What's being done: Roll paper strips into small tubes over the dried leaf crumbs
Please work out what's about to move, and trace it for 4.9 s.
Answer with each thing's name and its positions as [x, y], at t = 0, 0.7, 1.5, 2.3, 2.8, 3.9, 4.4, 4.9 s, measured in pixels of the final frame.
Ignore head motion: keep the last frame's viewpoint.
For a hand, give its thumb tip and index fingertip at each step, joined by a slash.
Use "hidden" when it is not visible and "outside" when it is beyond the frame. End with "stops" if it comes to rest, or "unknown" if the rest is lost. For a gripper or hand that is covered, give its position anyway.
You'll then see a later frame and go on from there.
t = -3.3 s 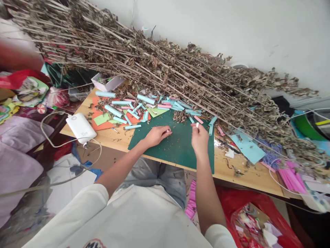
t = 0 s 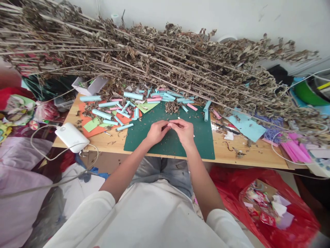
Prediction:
white rolling stick: [183, 132] [183, 132] [183, 132] [183, 127] [183, 124] [175, 116] [177, 120] [169, 119]
right hand: [170, 124]/[169, 122] [170, 124]/[170, 123] [169, 122]/[168, 122] [170, 125]/[169, 125] [181, 121]/[179, 120] [177, 115]/[176, 115] [179, 121]/[179, 120] [172, 123]/[171, 122]

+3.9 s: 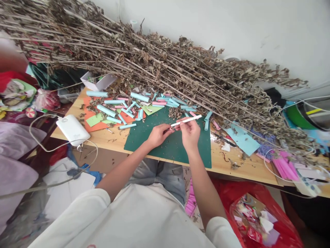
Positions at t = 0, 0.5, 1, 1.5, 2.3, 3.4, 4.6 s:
white rolling stick: [186, 121] [189, 126] [181, 125] [190, 124] [185, 127] [184, 125] [197, 124]
right hand: [181, 121]/[180, 121] [183, 126]/[182, 125] [176, 127]/[175, 126] [181, 125]/[180, 124] [178, 127]/[178, 127] [178, 126]/[177, 126] [193, 127]/[188, 127]

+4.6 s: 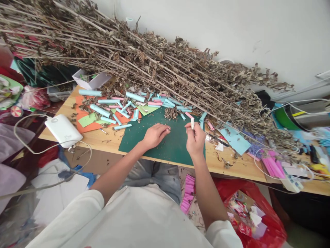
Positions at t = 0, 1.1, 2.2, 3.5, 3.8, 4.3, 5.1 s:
white rolling stick: [193, 125] [176, 130] [172, 133] [181, 130] [182, 130] [190, 125] [189, 126]
pink paper tube: [168, 130] [166, 133] [166, 135] [164, 131] [156, 122] stops
left hand: [169, 131]/[170, 130] [167, 134]/[164, 136] [167, 135]/[165, 138] [164, 132]/[166, 131] [156, 121]/[157, 121] [157, 122]/[158, 122] [159, 122]/[160, 125]
right hand: [188, 128]/[184, 128] [172, 131]/[171, 134] [171, 135]/[168, 136] [175, 131]/[174, 132] [178, 132]/[176, 132] [192, 132]/[191, 125] [189, 130]/[189, 126]

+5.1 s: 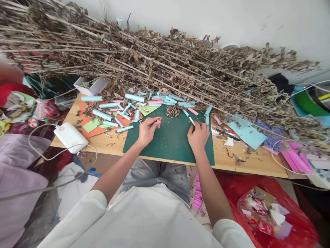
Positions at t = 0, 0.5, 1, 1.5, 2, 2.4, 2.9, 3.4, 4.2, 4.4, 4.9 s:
white rolling stick: [193, 123] [193, 123] [193, 122] [195, 125] [198, 130] stops
pink paper tube: [155, 103] [155, 103] [158, 102] [166, 120] [175, 142] [183, 134] [199, 123] stops
left hand: [160, 121]/[162, 125] [159, 114]/[158, 113] [158, 101]/[158, 102] [164, 120]/[163, 117] [173, 143]/[174, 139] [173, 138]/[176, 131] [169, 114]/[171, 113] [165, 108]/[166, 107] [174, 116]/[176, 112] [174, 116]/[177, 114] [173, 122]/[175, 119]
right hand: [193, 127]/[194, 122] [193, 127]/[194, 122] [193, 127]/[194, 123] [193, 126]/[193, 120] [174, 143]/[171, 137] [192, 138]/[192, 134] [201, 124]/[202, 120] [182, 113]/[179, 111] [182, 117]/[179, 112] [181, 108]/[179, 104] [182, 107]/[181, 103]

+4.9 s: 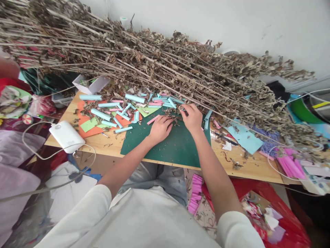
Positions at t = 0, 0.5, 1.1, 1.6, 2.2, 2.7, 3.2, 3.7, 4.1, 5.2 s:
wide blue paper tube: [184, 110] [194, 123] [187, 134] [190, 150] [154, 137] [162, 147] [165, 145] [120, 121] [119, 120] [115, 117]
short thin blue paper tube: [123, 116] [123, 116] [123, 116] [123, 116] [123, 116] [123, 116] [123, 116] [123, 116] [123, 116] [155, 122]
left hand: [172, 124]/[175, 121] [177, 123]/[177, 117] [178, 136]/[175, 132] [186, 154]/[189, 145] [157, 139]/[161, 132] [160, 145]/[168, 137] [159, 142]/[166, 135] [118, 122]/[123, 118] [120, 123]/[124, 118] [150, 125]/[152, 122]
right hand: [182, 110]/[181, 106] [199, 126]/[211, 122] [196, 138]/[199, 136] [187, 144]/[185, 141] [179, 144]/[177, 142] [180, 148]/[178, 147] [181, 150]/[180, 149] [186, 153]/[185, 153] [185, 154]/[184, 153] [183, 152]/[182, 152]

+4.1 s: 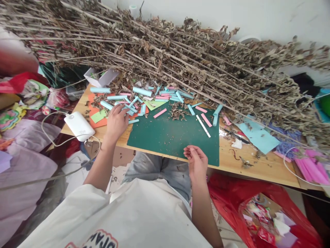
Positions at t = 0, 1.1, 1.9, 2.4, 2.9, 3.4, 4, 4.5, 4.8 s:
pink paper tube: [160, 113] [160, 113] [161, 113] [168, 124] [172, 131] [146, 127] [123, 113] stops
short thin blue paper tube: [131, 108] [161, 114] [178, 124] stops
slim blue paper tube: [133, 121] [133, 121] [133, 121] [133, 121] [133, 121] [133, 121] [133, 121] [129, 123] [148, 130]
left hand: [127, 115]/[131, 110] [156, 118]/[158, 115] [158, 117]/[157, 115] [165, 126]/[167, 123] [169, 134]/[169, 129] [139, 124]/[136, 122] [118, 112]/[116, 109] [124, 126]/[125, 123] [143, 134]/[142, 129]
right hand: [190, 148]/[189, 148] [189, 147]/[187, 147] [180, 125]/[179, 121] [169, 127]/[171, 120] [178, 132]/[176, 130] [159, 138]/[158, 134] [163, 142]/[160, 143] [162, 143]/[159, 144] [159, 142]/[163, 131]

